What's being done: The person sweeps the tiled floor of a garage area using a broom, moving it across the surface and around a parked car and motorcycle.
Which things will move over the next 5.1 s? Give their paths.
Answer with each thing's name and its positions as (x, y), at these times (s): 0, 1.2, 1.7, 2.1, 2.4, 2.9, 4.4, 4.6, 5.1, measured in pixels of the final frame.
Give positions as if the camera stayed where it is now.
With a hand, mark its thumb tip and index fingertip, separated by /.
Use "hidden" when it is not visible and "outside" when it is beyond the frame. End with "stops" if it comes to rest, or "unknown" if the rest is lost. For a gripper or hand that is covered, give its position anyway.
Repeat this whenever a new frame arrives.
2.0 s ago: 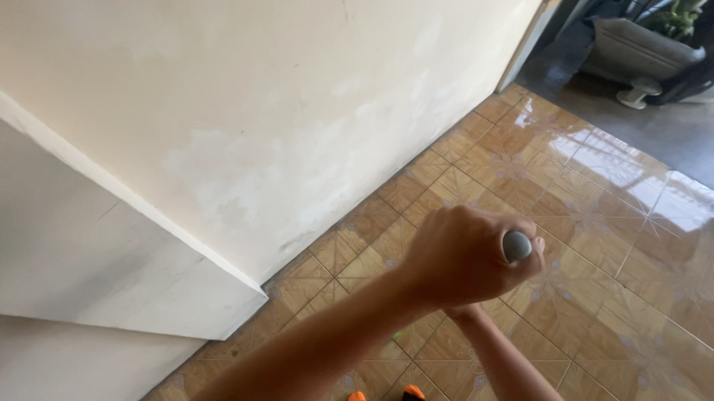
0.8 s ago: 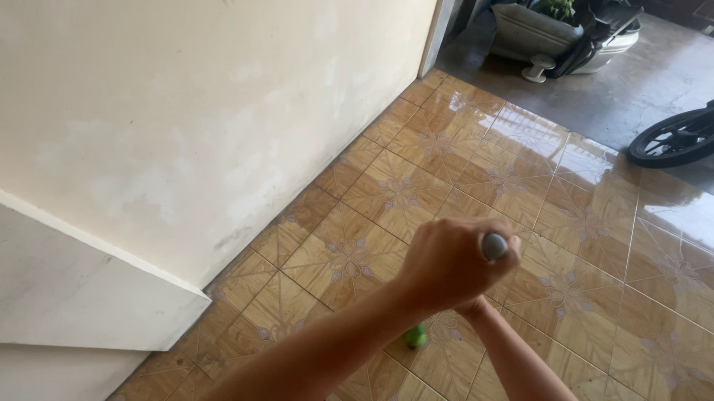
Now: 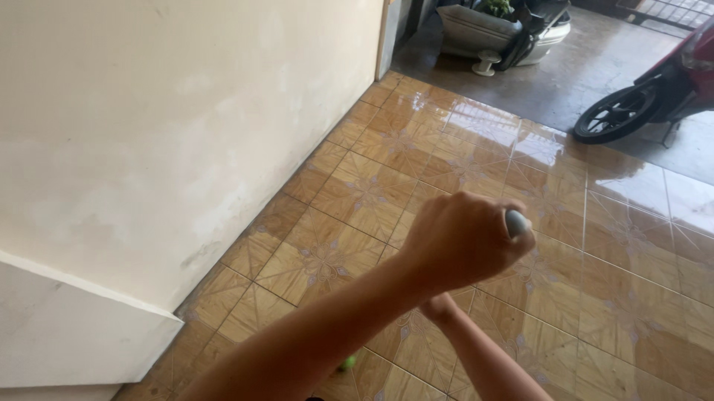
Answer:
green broom with grey handle: (437, 290) (461, 304) (462, 281) outside (498, 385) (525, 400) outside outside outside
left hand: (519, 228)/(501, 247) (523, 255)/(513, 274) (538, 240)/(505, 258) (570, 365)/(557, 376) (624, 392)/outside outside outside outside outside
right hand: (405, 281)/(401, 259) (433, 282)/(430, 266) (445, 267)/(447, 269) (487, 384)/outside (494, 372)/(484, 387) (513, 353)/(509, 363) outside outside outside

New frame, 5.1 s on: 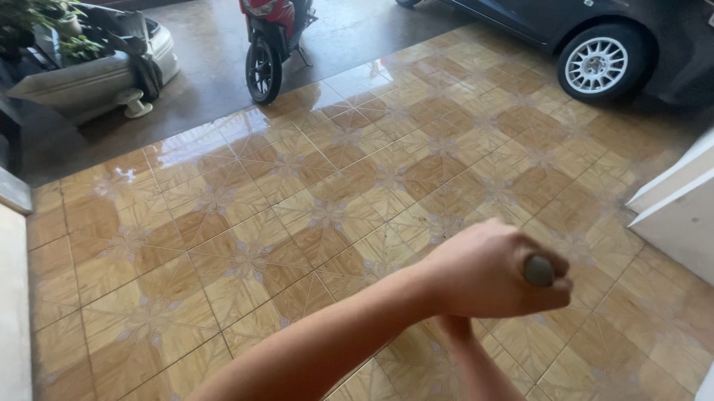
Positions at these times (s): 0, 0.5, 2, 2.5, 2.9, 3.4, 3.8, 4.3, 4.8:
green broom with grey handle: (463, 306) (458, 293) (463, 231) (486, 293) (459, 223) (520, 286) (492, 246) (555, 229) (543, 240)
left hand: (552, 286)/(528, 297) (524, 236)/(516, 252) (545, 223)/(523, 235) (528, 232)/(517, 249) (530, 190)/(508, 203) (551, 219)/(547, 234) (555, 200)/(553, 208) (642, 161)/(624, 181) (613, 181)/(610, 192)
right hand: (429, 275)/(431, 290) (442, 289)/(442, 302) (449, 231)/(450, 243) (474, 294)/(474, 305) (443, 216)/(453, 209) (510, 294)/(512, 286) (489, 228)/(494, 222) (533, 233)/(550, 218) (523, 235)/(537, 225)

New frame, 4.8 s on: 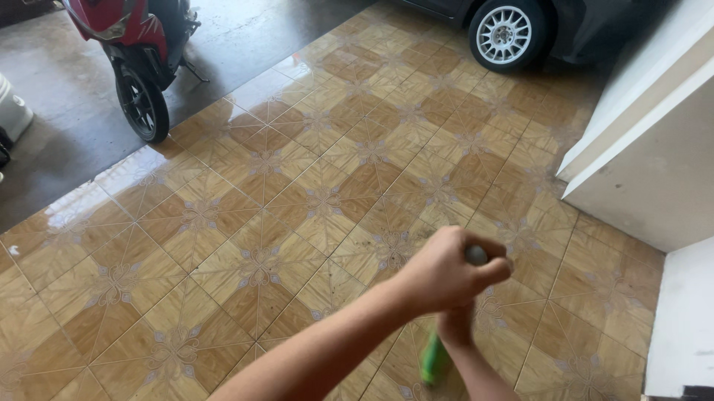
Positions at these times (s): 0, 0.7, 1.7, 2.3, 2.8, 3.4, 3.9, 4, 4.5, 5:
green broom with grey handle: (452, 312) (493, 296) (491, 279) (443, 228) (524, 257) (484, 216) (517, 238) (520, 250) (444, 208) (485, 233)
left hand: (505, 269)/(505, 274) (542, 248)/(535, 263) (553, 221)/(548, 236) (523, 190)/(515, 201) (599, 192)/(589, 211) (568, 172)/(554, 186) (589, 169)/(578, 187) (561, 187)/(548, 205) (510, 154)/(507, 166) (533, 182)/(525, 202)
right hand: (437, 282)/(450, 265) (473, 284)/(475, 273) (468, 265)/(469, 279) (414, 222)/(419, 229) (498, 252)/(507, 243) (452, 208)/(452, 215) (500, 238)/(500, 238) (500, 254)/(502, 251) (441, 188)/(454, 177) (478, 220)/(484, 211)

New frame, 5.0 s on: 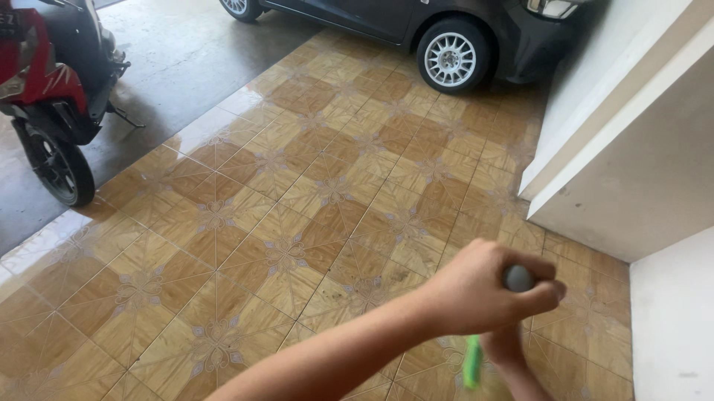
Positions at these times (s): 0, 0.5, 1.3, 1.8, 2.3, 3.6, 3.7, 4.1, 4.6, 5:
green broom with grey handle: (493, 325) (459, 317) (503, 291) (460, 235) (545, 265) (502, 245) (493, 238) (472, 195) (473, 239) (437, 196)
left hand: (554, 295)/(544, 311) (516, 285)/(512, 290) (524, 257)/(523, 268) (565, 214)/(548, 230) (568, 224)/(567, 239) (536, 195)/(535, 204) (536, 188)/(534, 197) (544, 171)/(533, 185) (508, 182)/(506, 194) (518, 160)/(505, 177)
right hand: (476, 292)/(480, 279) (453, 283)/(461, 264) (481, 279)/(478, 276) (448, 227)/(446, 219) (520, 264)/(518, 249) (479, 236)/(480, 227) (470, 220)/(473, 206) (449, 201)/(439, 192) (452, 238)/(451, 238) (413, 203)/(407, 200)

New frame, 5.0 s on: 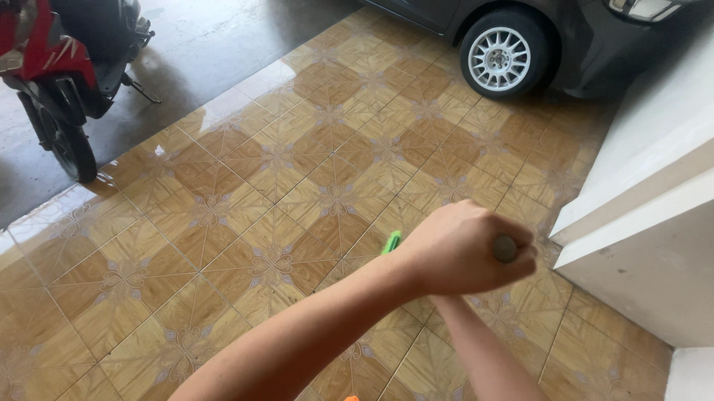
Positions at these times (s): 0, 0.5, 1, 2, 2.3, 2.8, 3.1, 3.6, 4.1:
green broom with grey handle: (437, 251) (493, 334) (447, 261) (494, 273) (531, 256) (566, 305) (513, 239) (579, 249) (549, 254)
left hand: (532, 254)/(513, 268) (514, 301)/(512, 313) (546, 268)/(519, 284) (606, 266)/(590, 276) (673, 248)/(632, 266) (623, 265)/(618, 276) (646, 218)/(626, 233) (706, 194)/(682, 217) (655, 206)/(646, 219)
right hand: (417, 241)/(413, 235) (480, 320)/(481, 312) (430, 262)/(438, 249) (466, 253)/(473, 236) (494, 240)/(504, 223) (538, 290)/(539, 284) (476, 225)/(480, 230) (535, 236)/(534, 242) (529, 234)/(540, 218)

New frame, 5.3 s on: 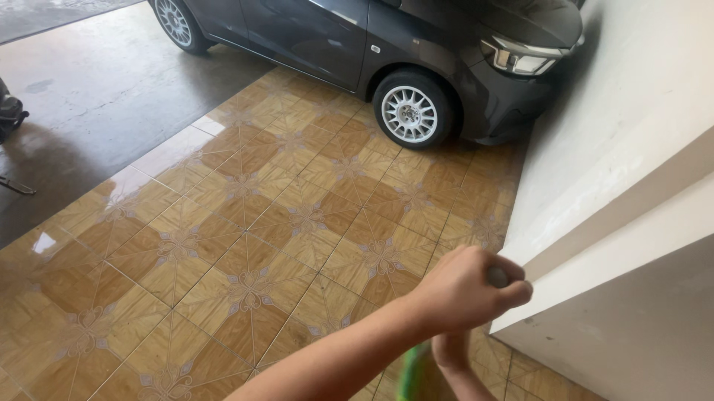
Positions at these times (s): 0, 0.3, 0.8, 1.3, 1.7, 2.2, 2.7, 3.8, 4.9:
green broom with grey handle: (448, 329) (407, 297) (484, 303) (427, 267) (463, 263) (466, 274) (438, 254) (430, 267) (419, 249)
left hand: (522, 290)/(515, 304) (544, 291)/(507, 309) (501, 270)/(504, 280) (506, 229)/(502, 240) (548, 206)/(530, 230) (503, 232)/(506, 238) (572, 235)/(546, 253) (571, 256)/(546, 277) (519, 229)/(495, 249)
right hand: (431, 300)/(433, 292) (402, 276)/(402, 268) (462, 288)/(460, 279) (402, 256)/(405, 245) (437, 245)/(437, 236) (437, 254)/(442, 242) (420, 247)/(426, 255) (425, 256)/(425, 265) (404, 240)/(405, 254)

